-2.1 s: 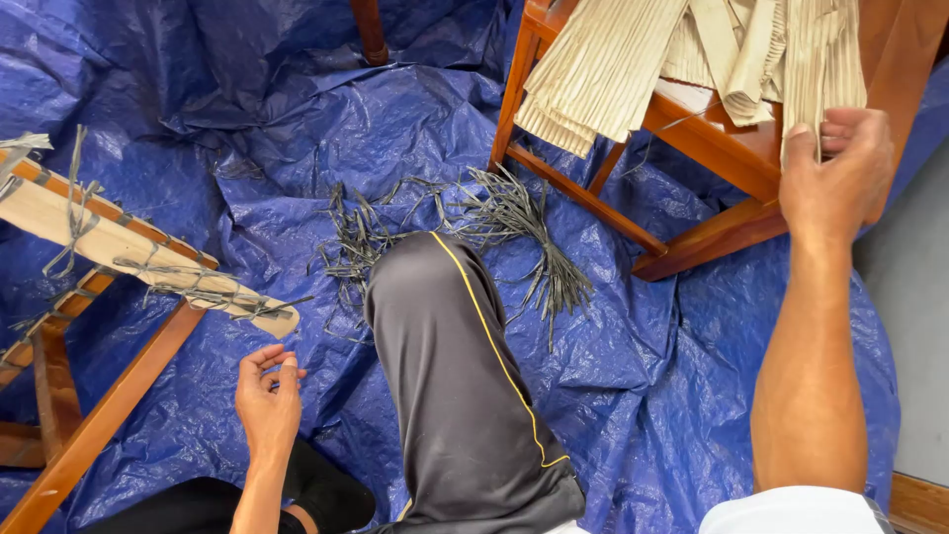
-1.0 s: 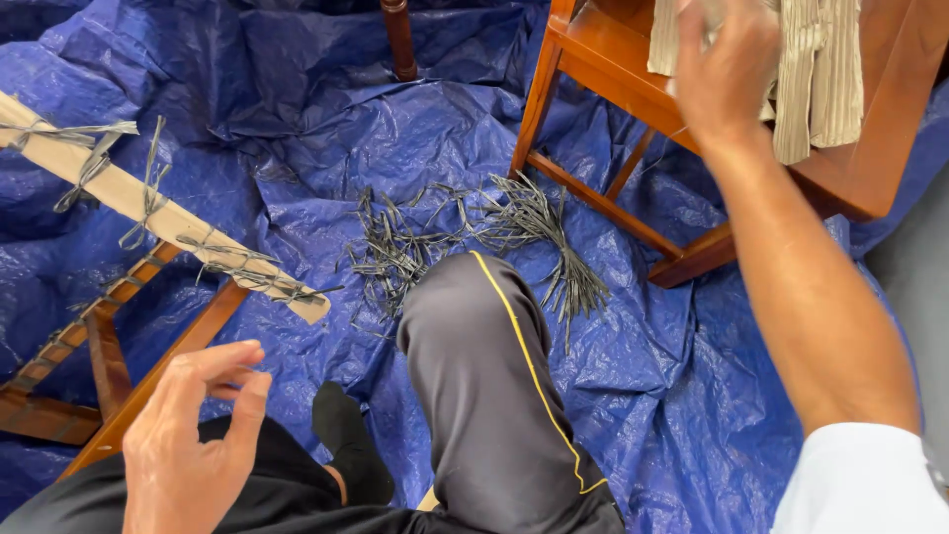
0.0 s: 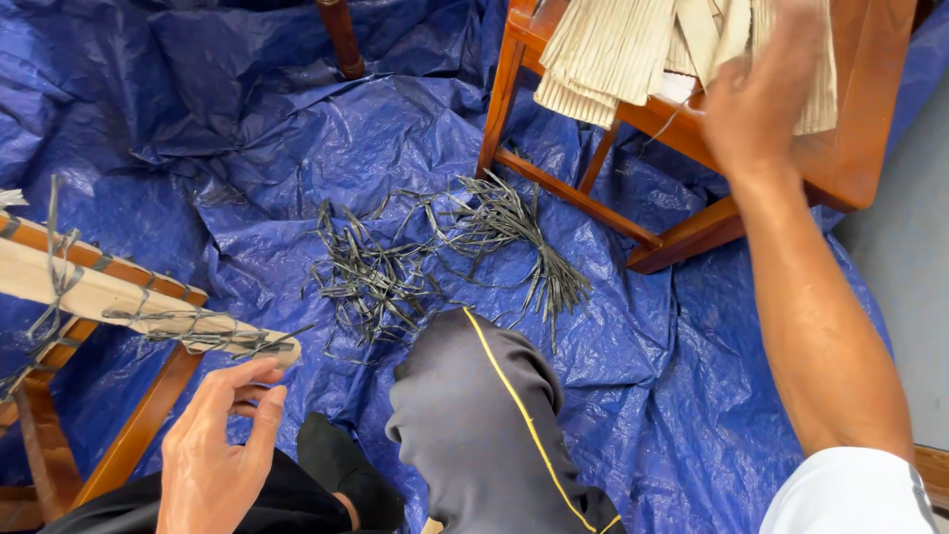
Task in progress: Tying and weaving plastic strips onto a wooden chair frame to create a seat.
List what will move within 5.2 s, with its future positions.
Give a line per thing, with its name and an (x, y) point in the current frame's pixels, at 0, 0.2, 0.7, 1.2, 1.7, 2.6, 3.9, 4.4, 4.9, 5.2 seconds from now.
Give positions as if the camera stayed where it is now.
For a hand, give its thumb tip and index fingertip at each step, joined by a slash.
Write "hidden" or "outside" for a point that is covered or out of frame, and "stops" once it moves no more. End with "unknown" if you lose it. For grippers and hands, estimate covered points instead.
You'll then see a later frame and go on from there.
beige corrugated cardboard strip: (819, 82) (836, 71) (880, 46) (817, 48) (871, 49) (636, 173) outside outside outside outside
left hand: (278, 391)/(269, 359) (281, 388)/(271, 357) (280, 385)/(270, 355) (277, 387)/(265, 360) (275, 389)/(265, 360) (376, 281)/(305, 198) outside outside outside outside
right hand: (745, 71)/outside (822, 77)/(851, 51) (888, 65)/(910, 60) (831, 77)/(841, 65) (892, 63)/(902, 52) (736, 189)/(744, 180) (192, 499)/(203, 456) (84, 460)/(83, 442) (108, 432)/(98, 428) (112, 430)/(90, 433)

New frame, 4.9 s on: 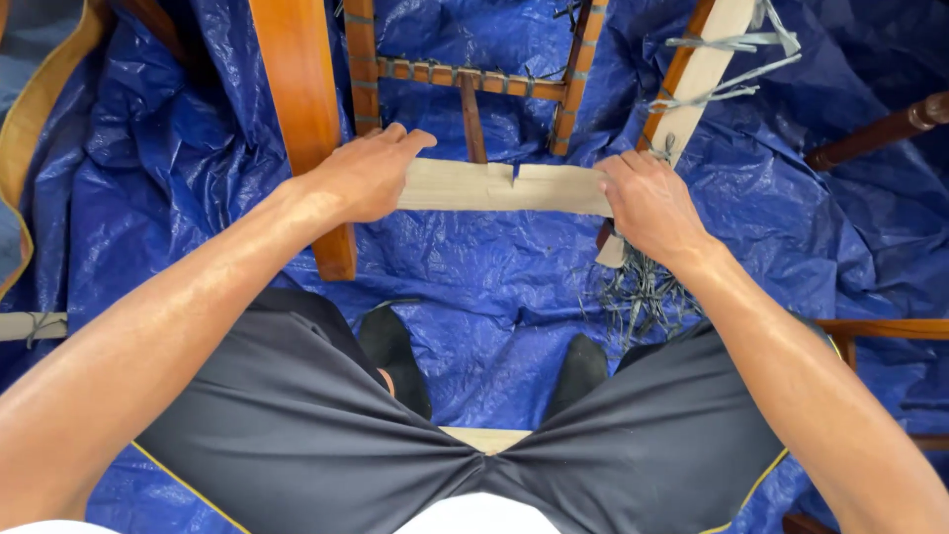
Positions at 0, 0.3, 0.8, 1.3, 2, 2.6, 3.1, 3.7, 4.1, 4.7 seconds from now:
gray plastic tie strip: hidden hidden hidden hidden hidden hidden hidden (403, 299) (491, 264) (528, 163)
left hand: (391, 175)/(427, 140) (393, 179)/(421, 168) (424, 214)/(424, 191) (434, 209)/(427, 188) (466, 281)/(458, 273) (408, 305)/(396, 294) (474, 270)/(480, 263) (403, 319)/(396, 309) (470, 279)/(474, 274) (483, 142)/(486, 115)
right hand: (605, 183)/(599, 172) (599, 182)/(591, 168) (570, 201)/(573, 187) (569, 211)/(575, 179) (580, 239)/(574, 199) (529, 236)/(512, 213) (514, 250)/(513, 235) (505, 268)/(501, 258) (502, 243)/(503, 245) (527, 214)/(512, 230)

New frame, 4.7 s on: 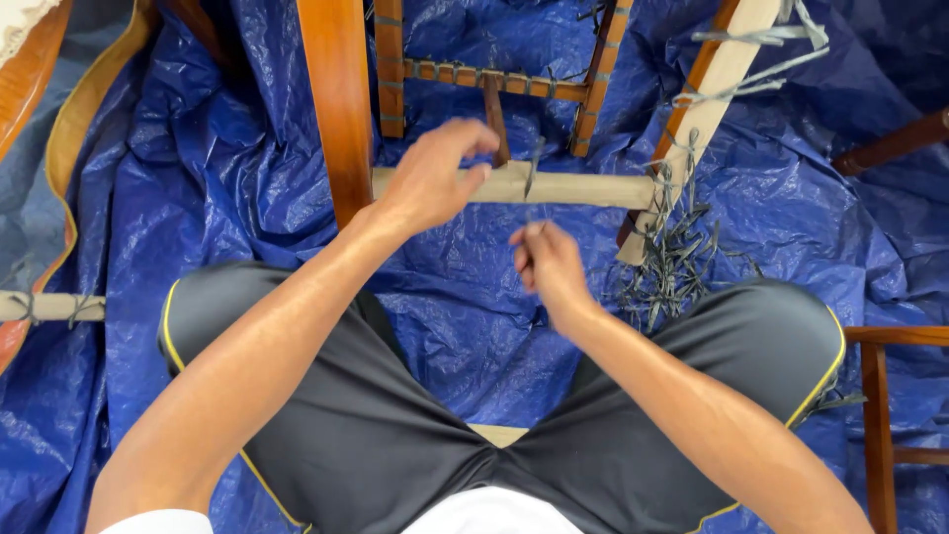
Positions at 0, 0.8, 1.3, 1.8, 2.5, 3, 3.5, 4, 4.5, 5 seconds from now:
beige corrugated cardboard strip: (519, 185) (504, 193) (491, 187) (505, 148) (499, 189) (505, 186) (511, 182) (507, 190) (495, 192) (493, 188)
gray plastic tie strip: (532, 178) hidden hidden hidden (502, 434) (512, 334) (532, 120) (491, 161) (486, 170) (485, 169)
low stool with beige top: (500, 435) (479, 429) hidden hidden (468, 453) (479, 459) stops
left hand: (487, 160)/(490, 134) (484, 201)/(478, 183) (475, 189)/(468, 177) (484, 166)/(476, 150) (478, 193)/(472, 174) (486, 204)/(479, 185) (481, 193)/(480, 163) (481, 186)/(481, 132) (476, 172)/(478, 169) (467, 159)/(464, 164)
right hand: (531, 228)/(516, 242) (466, 437)/(480, 419) unknown

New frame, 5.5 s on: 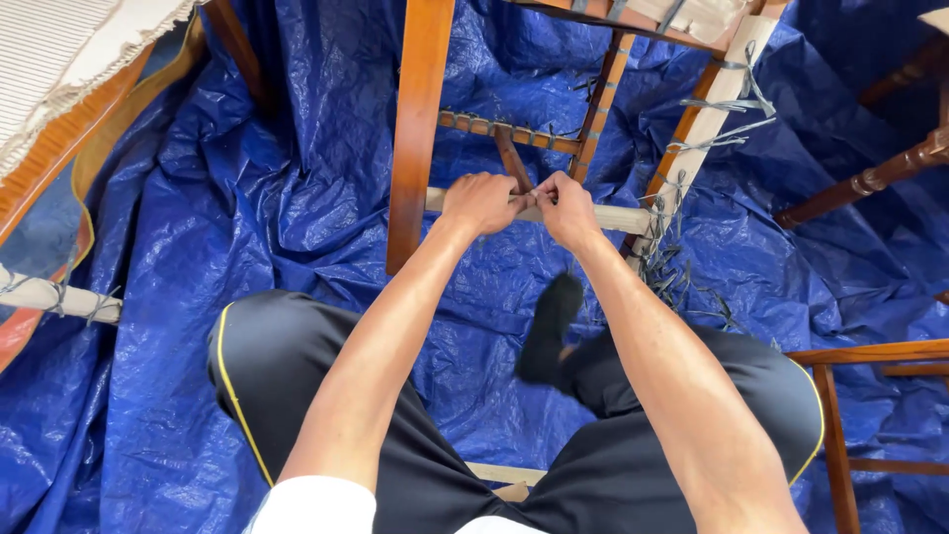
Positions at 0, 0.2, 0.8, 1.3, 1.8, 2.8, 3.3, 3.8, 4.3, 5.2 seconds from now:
beige corrugated cardboard strip: (531, 211) (530, 212) (537, 208) (546, 205) (545, 203) stops
gray plastic tie strip: (529, 197) (540, 225) (525, 204) (528, 222) (537, 218) (534, 201) (537, 204) (541, 187) (537, 184) (526, 189)
right hand: (537, 191)/(542, 192) (536, 191)/(541, 194) (543, 197)/(544, 194) (527, 235)/(524, 239) (447, 288)/(459, 286) (510, 259)/(513, 260) (535, 252)/(533, 253) (626, 260)/(623, 279) (644, 228)/(637, 241) (517, 229)/(501, 236)

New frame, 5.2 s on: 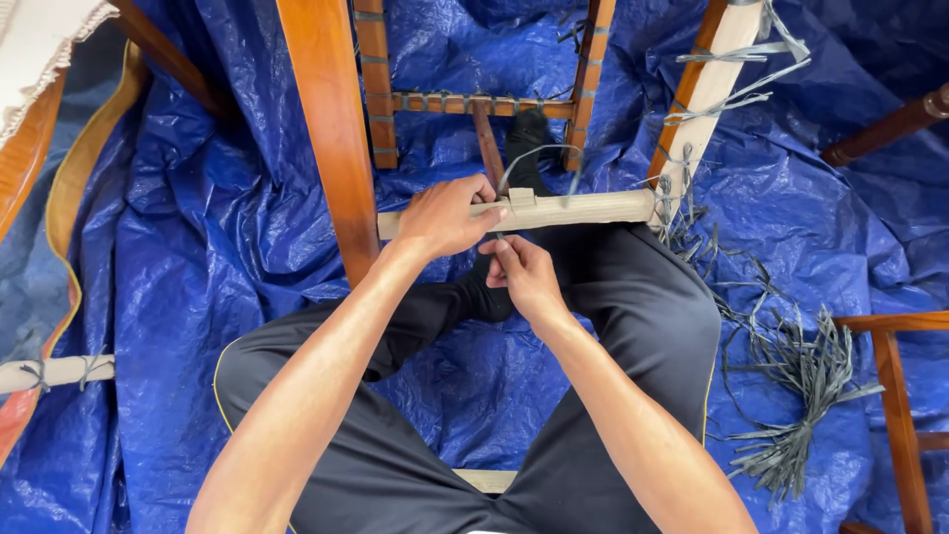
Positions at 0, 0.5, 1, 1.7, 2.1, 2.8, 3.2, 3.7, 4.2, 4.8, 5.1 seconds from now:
gray plastic tie strip: (503, 193) (503, 204) (513, 203) (503, 208) (498, 205) (491, 210) (493, 215) (496, 210) (505, 222) (500, 212) (500, 204)
left hand: (505, 213)/(488, 208) (503, 200)/(494, 201) (501, 204)/(493, 198) (485, 217)/(482, 211) (495, 223)/(485, 219) (489, 187)/(472, 188) (487, 180)/(473, 187) (487, 198)/(484, 195) (511, 241)/(511, 229) (488, 211)/(494, 204) (503, 198)/(488, 203)
right hand: (498, 242)/(481, 251) (506, 276)/(497, 284) (527, 234)/(529, 243) (534, 162)/(525, 184) (492, 141)/(491, 165) (482, 243)/(489, 220) (493, 242)/(481, 257) (511, 218)/(508, 213) (504, 215)/(497, 206) (506, 213)/(498, 214) (506, 211)/(517, 206)

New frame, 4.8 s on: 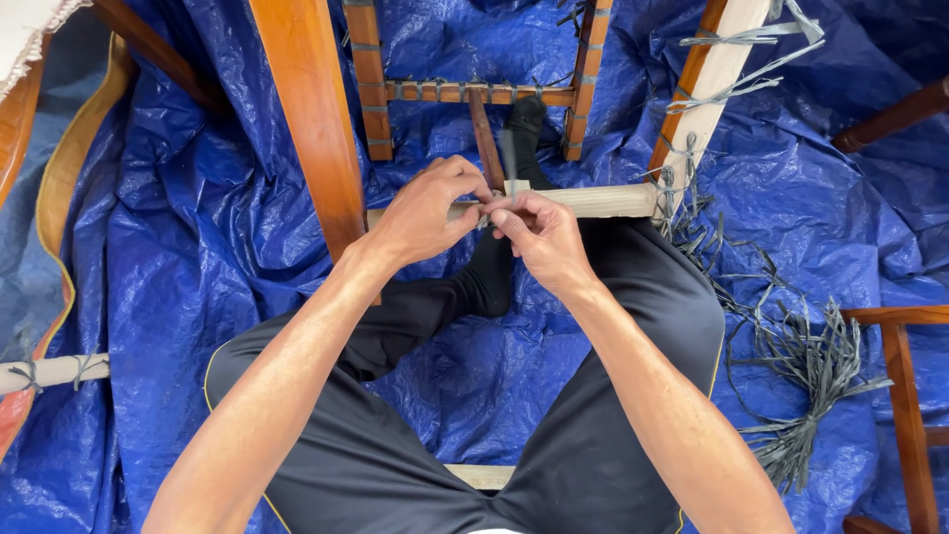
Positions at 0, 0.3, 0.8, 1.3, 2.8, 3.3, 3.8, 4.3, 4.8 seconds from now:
left hand: (478, 211)/(484, 203) (494, 196)/(480, 202) (496, 187)/(489, 197) (481, 172)/(474, 179) (470, 171)/(478, 180) (490, 212)/(492, 189) (488, 190)/(499, 184) (490, 200)/(486, 198) (486, 192)/(479, 191)
right hand: (497, 212)/(489, 213) (497, 210)/(508, 204) (497, 201)/(505, 197) (497, 249)/(501, 248) (497, 194)/(494, 207) (489, 211)/(497, 210) (497, 201)/(507, 197) (497, 205)/(508, 203) (491, 221)/(505, 222)

